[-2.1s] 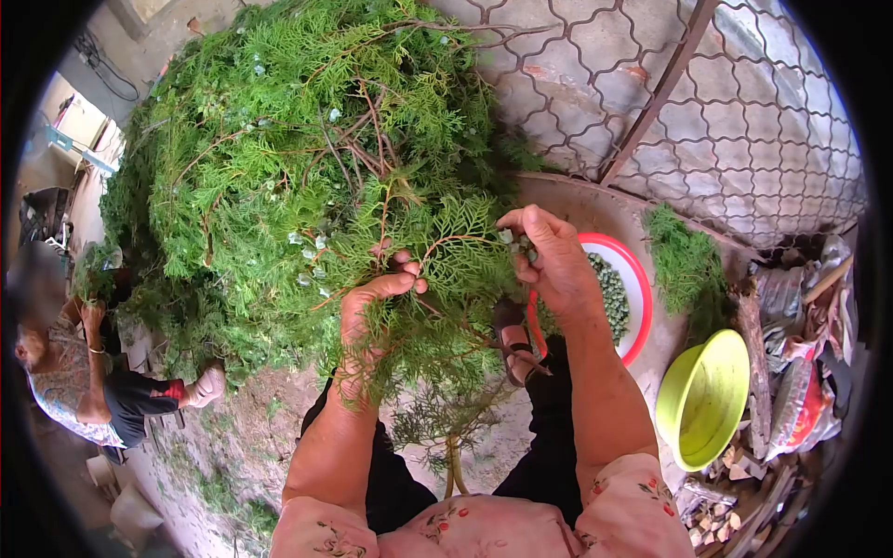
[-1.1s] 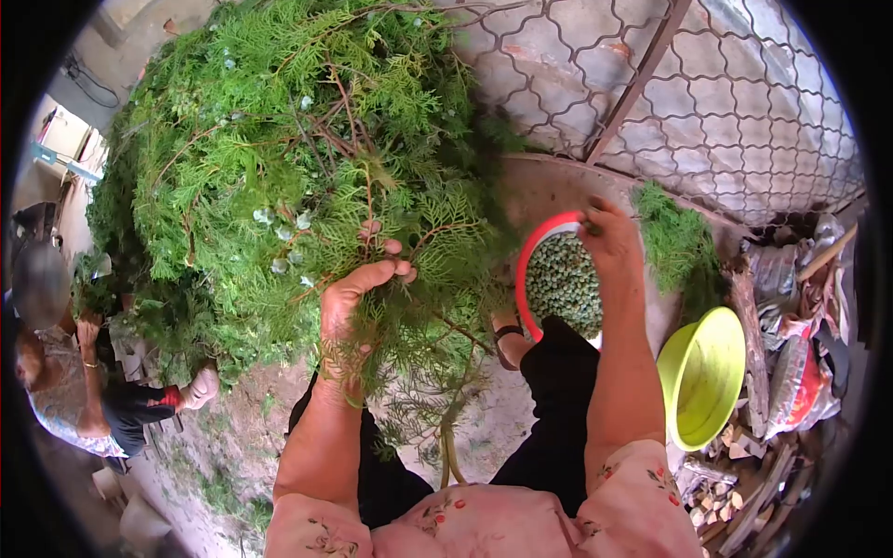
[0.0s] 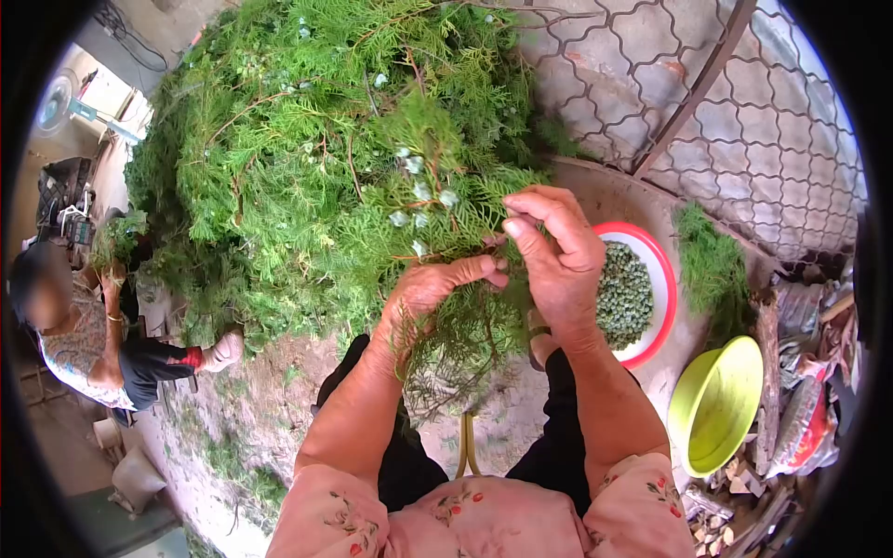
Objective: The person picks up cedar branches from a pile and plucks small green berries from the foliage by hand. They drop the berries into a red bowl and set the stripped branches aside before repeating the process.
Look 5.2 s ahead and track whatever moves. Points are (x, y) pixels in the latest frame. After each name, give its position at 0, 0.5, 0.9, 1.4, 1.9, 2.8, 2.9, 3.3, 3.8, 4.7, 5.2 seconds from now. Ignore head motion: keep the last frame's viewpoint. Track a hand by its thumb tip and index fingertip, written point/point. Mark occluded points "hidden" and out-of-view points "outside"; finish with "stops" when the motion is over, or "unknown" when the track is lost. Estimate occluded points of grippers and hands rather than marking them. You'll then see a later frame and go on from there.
cedar branch with thin reddish stem: (446, 258) (456, 251) (467, 248) (466, 246) (456, 250) (455, 246) (454, 244) (451, 247) (454, 258) (469, 245) (462, 243)
handful of small green berries: (421, 199) (474, 205) (482, 208) (483, 215) (494, 216) (517, 218) hidden hidden hidden hidden hidden
left hand: (491, 252)/(498, 257) (493, 248)/(492, 235) (489, 258)/(491, 261) (493, 254)/(495, 258) (483, 258)/(488, 257) (482, 254)/(485, 256) (485, 260)/(483, 259) (476, 284)/(476, 272) (464, 232)/(478, 254) (489, 253)/(491, 242) (485, 252)/(482, 234)
right hand: (512, 226)/(513, 202) (503, 219)/(505, 200) (541, 201)/(536, 184) (519, 194)/(515, 202) (486, 234)/(472, 212) (537, 187)/(519, 187) (507, 216)/(499, 209) (460, 248)/(467, 236) (667, 245)/(667, 226) (495, 228)/(498, 232) (501, 218)/(498, 210)

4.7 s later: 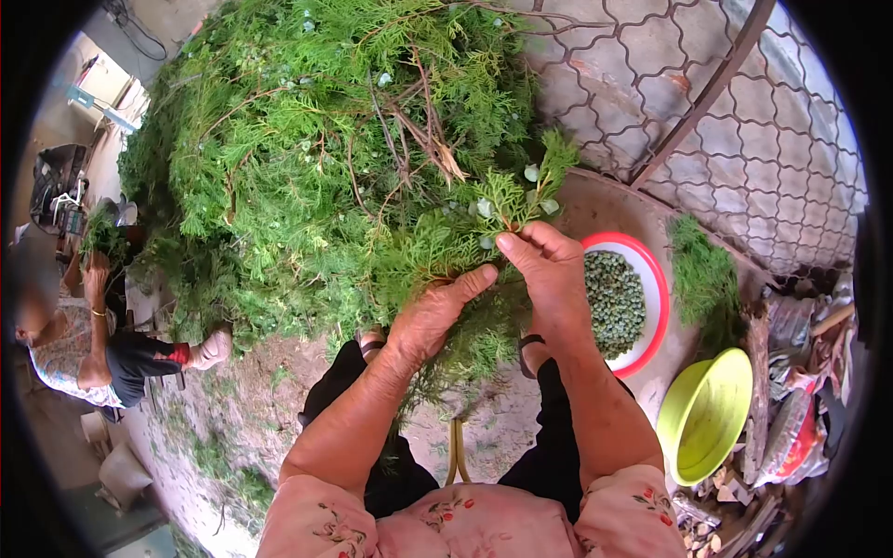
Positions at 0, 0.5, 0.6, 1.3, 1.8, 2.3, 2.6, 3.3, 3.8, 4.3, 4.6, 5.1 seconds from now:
cedar branch with thin reddish stem: (472, 257) (464, 254) (465, 254) (454, 244) (461, 245) (464, 247) (460, 251) (465, 246) (460, 241) (461, 240) (467, 254) (468, 263)
left hand: (492, 266)/(493, 253) (488, 264)/(484, 245) (489, 264)/(482, 242) (468, 246)/(465, 232) (473, 248)/(467, 235) (470, 262)/(460, 244) (482, 259)/(476, 246) (472, 257)/(469, 238) (479, 247)/(473, 241) (472, 249)/(463, 253) (464, 244)/(460, 244) (464, 239)/(463, 242)
right hand: (499, 240)/(501, 244) (506, 230)/(503, 222) (507, 229)/(507, 221) (480, 253)/(487, 230) (502, 238)/(496, 219) (566, 208)/(561, 198) (489, 252)/(492, 232) (537, 211)/(529, 217) (502, 227)/(497, 229) (489, 243)/(488, 232) (517, 228)/(506, 227) (489, 249)/(483, 234)

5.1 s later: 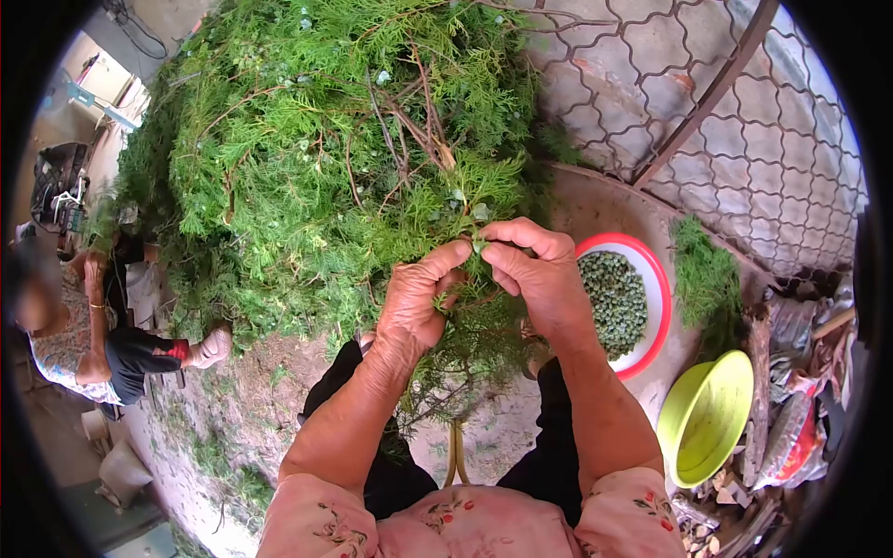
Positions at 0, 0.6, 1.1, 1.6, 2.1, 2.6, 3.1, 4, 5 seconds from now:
cedar branch with thin reddish stem: (467, 265) (456, 254) (463, 251) (484, 273) (478, 280) (480, 279) (480, 282) (485, 280) (465, 258)
left hand: (463, 241)/(462, 244) (466, 241)/(467, 240) (456, 241)/(453, 236) (478, 253)/(476, 240) (484, 262)/(485, 246) (480, 258)/(483, 244) (488, 260)/(484, 255) (479, 254)/(483, 254) (455, 234)/(455, 231)
right hand: (489, 251)/(482, 236) (656, 254)/(658, 241) (662, 242)/(658, 237) (513, 248)/(509, 221) (502, 250)/(494, 232) (513, 241)/(494, 227) (497, 257)/(492, 229) (507, 262)/(494, 240) (653, 254)/(657, 243)

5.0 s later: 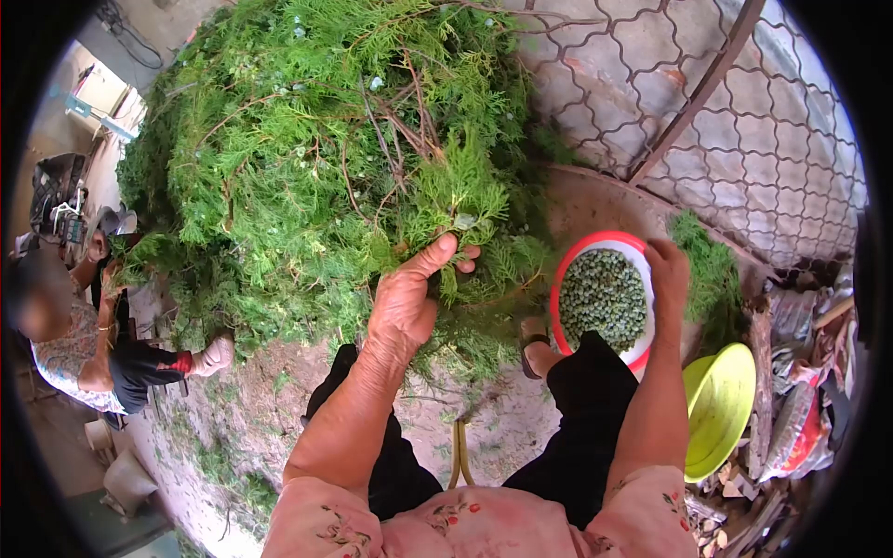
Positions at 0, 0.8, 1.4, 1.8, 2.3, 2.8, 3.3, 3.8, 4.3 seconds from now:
cedar branch with thin reddish stem: (460, 258) (457, 260) (473, 264) (471, 259) (477, 265) (477, 263) (471, 255) (465, 252) (463, 277)
left hand: (450, 234)/(451, 232) (455, 250)/(456, 250) (466, 264)/(463, 257) (454, 243)/(457, 250) (469, 252)/(468, 253) (466, 250)/(465, 269) (462, 243)/(462, 264) (463, 241)/(469, 244) (427, 224)/(442, 236)
right hand: (649, 249)/(652, 239) (484, 253)/(489, 235) (503, 236)/(494, 247) (513, 243)/(506, 231) (505, 248)/(497, 238) (494, 251)/(489, 241) (517, 228)/(511, 223) (491, 246)/(479, 238) (590, 228)/(581, 218)

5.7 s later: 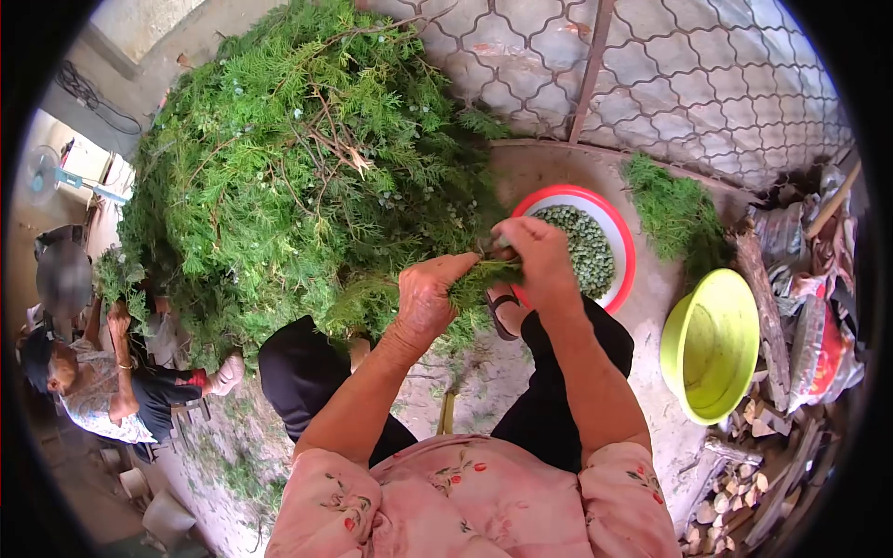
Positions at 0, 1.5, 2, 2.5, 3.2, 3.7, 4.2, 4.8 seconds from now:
cedar branch with thin reddish stem: (440, 290) (323, 317) (343, 266) (315, 292) (300, 299) (222, 305) (202, 310) (263, 446)
left hand: (472, 281)/(475, 255) (208, 296)/(213, 285) (276, 417)/(289, 413) (359, 387)/(322, 362) (329, 387)/(273, 363) (287, 392)/(293, 380) (266, 398)/(274, 389) (272, 488)/(277, 488)
right hand: (501, 235)/(494, 238) (383, 360)/(388, 344) (371, 312)/(378, 306) (330, 339)/(339, 330) (314, 367)/(318, 343) (360, 330)/(356, 320) (396, 302)/(392, 296) (391, 307)/(387, 300)

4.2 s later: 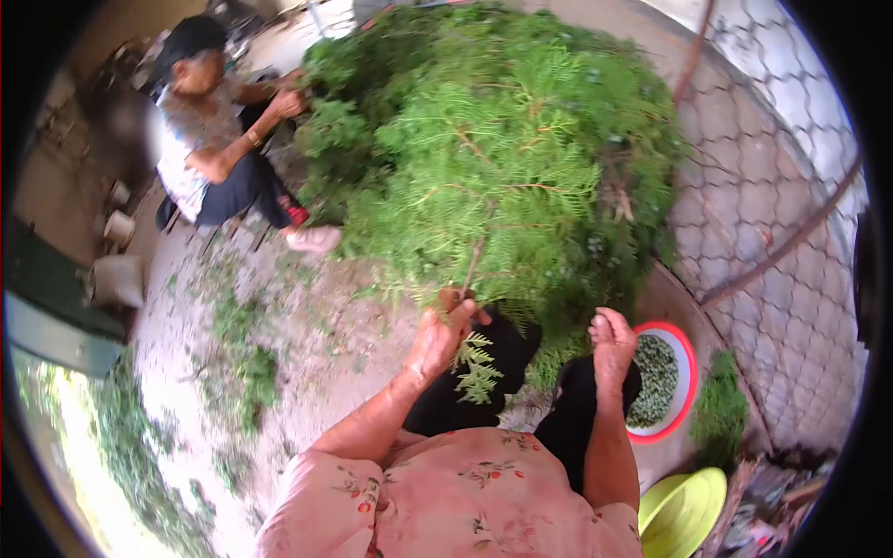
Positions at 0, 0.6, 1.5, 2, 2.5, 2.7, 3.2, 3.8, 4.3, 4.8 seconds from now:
cedar branch with thin reddish stem: (488, 188) (340, 325) hidden hidden hidden hidden hidden hidden hidden hidden
cedar branch with long forked stem: (621, 105) (621, 105) (621, 105) (621, 105) (621, 105) (620, 112) (628, 108) (613, 164) (597, 212) (608, 240)
left hand: (473, 301)/(475, 299) (305, 363)/(310, 368) (430, 256)/(441, 249) (537, 249)/(546, 244) (534, 239)/(540, 237) (540, 237)/(545, 236) (548, 240)/(552, 238) (546, 227)/(543, 222) (533, 236)/(541, 237) (548, 301)/(555, 291)
right hand: (599, 318)/(598, 312) (593, 319)/(591, 312) (610, 329)/(609, 321) (634, 187)/(628, 183) (653, 140)/(657, 128) (649, 125)/(646, 103) (702, 105)/(705, 98) (563, 216)/(558, 200) (570, 263)/(559, 273) (582, 261)/(579, 263)

